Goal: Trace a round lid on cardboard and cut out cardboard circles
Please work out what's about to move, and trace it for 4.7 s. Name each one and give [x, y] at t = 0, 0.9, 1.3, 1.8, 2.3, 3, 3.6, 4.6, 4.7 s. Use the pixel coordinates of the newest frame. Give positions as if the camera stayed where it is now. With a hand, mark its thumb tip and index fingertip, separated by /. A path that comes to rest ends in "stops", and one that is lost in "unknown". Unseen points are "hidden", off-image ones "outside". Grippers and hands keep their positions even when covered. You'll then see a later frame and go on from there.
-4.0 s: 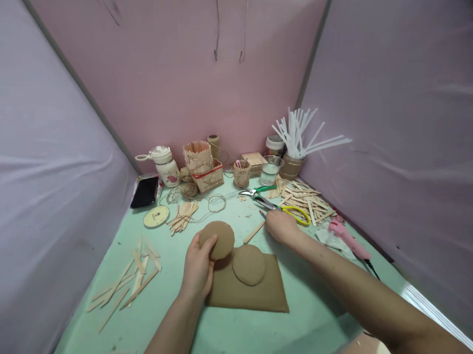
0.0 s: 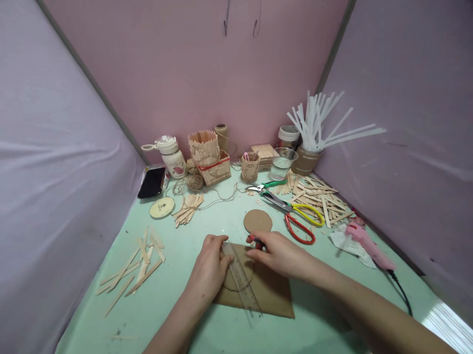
red pen: [255, 242] [271, 241] [268, 274] [268, 274] [266, 275] [266, 275] [266, 275] [271, 310] [271, 313]
clear plastic ruler: [242, 283] [245, 284] [240, 279] [238, 269] [243, 266] [247, 268] [250, 272] [245, 272] [245, 272]
left hand: [226, 254]/[228, 240] [233, 280]/[235, 254] [238, 284]/[236, 254] [241, 294]/[245, 275] [244, 294]/[250, 273] [244, 286]/[250, 270] [243, 286]/[247, 269] [242, 286]/[245, 272] [241, 285]/[245, 272]
right hand: [248, 252]/[250, 251] [287, 281]/[255, 239] [251, 271]/[262, 266] [256, 266]/[262, 270] [254, 270]/[256, 270] [255, 271]/[249, 263] [255, 271]/[247, 257] [254, 305]/[253, 297] [255, 305]/[254, 299]

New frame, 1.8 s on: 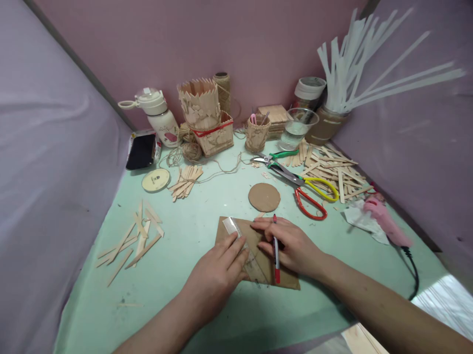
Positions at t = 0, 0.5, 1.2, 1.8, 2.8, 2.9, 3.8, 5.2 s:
red pen: [276, 251] [273, 251] [272, 251] [272, 251] [277, 285] [277, 287] [317, 240] [269, 224]
left hand: [245, 268]/[249, 250] [248, 269]/[255, 248] [248, 262]/[255, 246] [247, 261]/[252, 244] [246, 261]/[249, 248] [246, 260]/[249, 248] [247, 256]/[248, 242] [247, 255]/[248, 242]
right hand: [262, 242]/[268, 247] [260, 246]/[262, 246] [260, 246]/[253, 239] [260, 246]/[252, 233] [260, 280]/[258, 272] [260, 280]/[259, 273] [283, 227]/[273, 234] [253, 221]/[248, 227]

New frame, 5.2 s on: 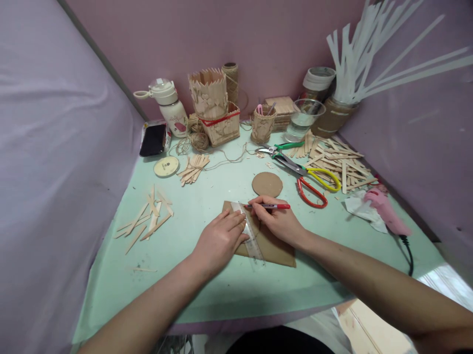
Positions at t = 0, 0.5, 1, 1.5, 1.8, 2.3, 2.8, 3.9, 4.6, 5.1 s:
red pen: [269, 206] [269, 207] [268, 207] [268, 207] [268, 207] [275, 222] [286, 245] [297, 248] [271, 231] [263, 227]
clear plastic ruler: [248, 235] [248, 234] [248, 234] [248, 234] [249, 234] [249, 234] [249, 234] [228, 235] [225, 233] [223, 232]
right hand: [255, 204]/[249, 209] [255, 204]/[250, 209] [254, 204]/[249, 209] [254, 204]/[249, 209] [254, 205]/[250, 210] [259, 218]/[253, 223] [267, 240]/[261, 243] [280, 237]/[269, 231] [251, 253]/[256, 218] [247, 243]/[249, 213]

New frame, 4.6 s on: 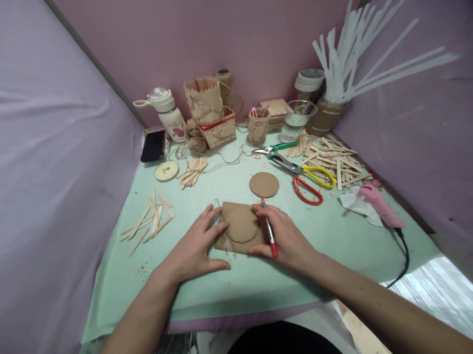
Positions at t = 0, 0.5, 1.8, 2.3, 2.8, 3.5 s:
cardboard circle (trimmed): [242, 223] [240, 223] [217, 194] [217, 194] [203, 192] [202, 200]
scissors with red and yellow handles: [297, 170] [297, 170] [297, 170] [300, 173] [257, 216] [238, 227]
red pen: [269, 229] [261, 226] [230, 215] stops
left hand: [230, 268]/[230, 225] [225, 261]/[230, 230] [215, 193]/[216, 189] [215, 194]/[215, 190] [204, 191]/[205, 185] [205, 196]/[206, 187]
right hand: [250, 251]/[254, 217] [246, 241]/[247, 212] [266, 196]/[265, 173] [308, 186]/[315, 185] [259, 232]/[255, 234] [241, 247]/[240, 242]

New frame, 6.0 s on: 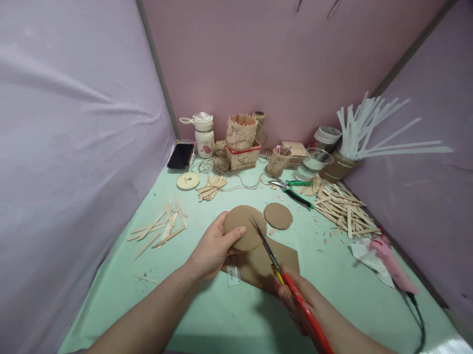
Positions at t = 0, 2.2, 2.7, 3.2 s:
cardboard circle (trimmed): [245, 227] [251, 248] [251, 254] [253, 261]
scissors with red and yellow handles: hidden [277, 283] [278, 289] [278, 294]
left hand: [247, 225]/[245, 216] [260, 247]/[257, 234] [259, 242]/[261, 241] [263, 253]/[263, 250]

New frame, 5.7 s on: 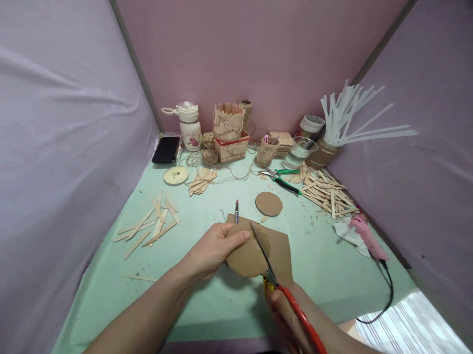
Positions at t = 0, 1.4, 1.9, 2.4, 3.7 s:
cardboard circle (trimmed): [248, 251] [250, 258] [253, 268] [255, 266] [290, 190]
scissors with red and yellow handles: [271, 277] hidden [277, 282] hidden [327, 184]
left hand: [255, 232]/[256, 239] [254, 231]/[250, 246] [259, 243]/[252, 257] [260, 237]/[255, 252] [269, 203]/[258, 190]

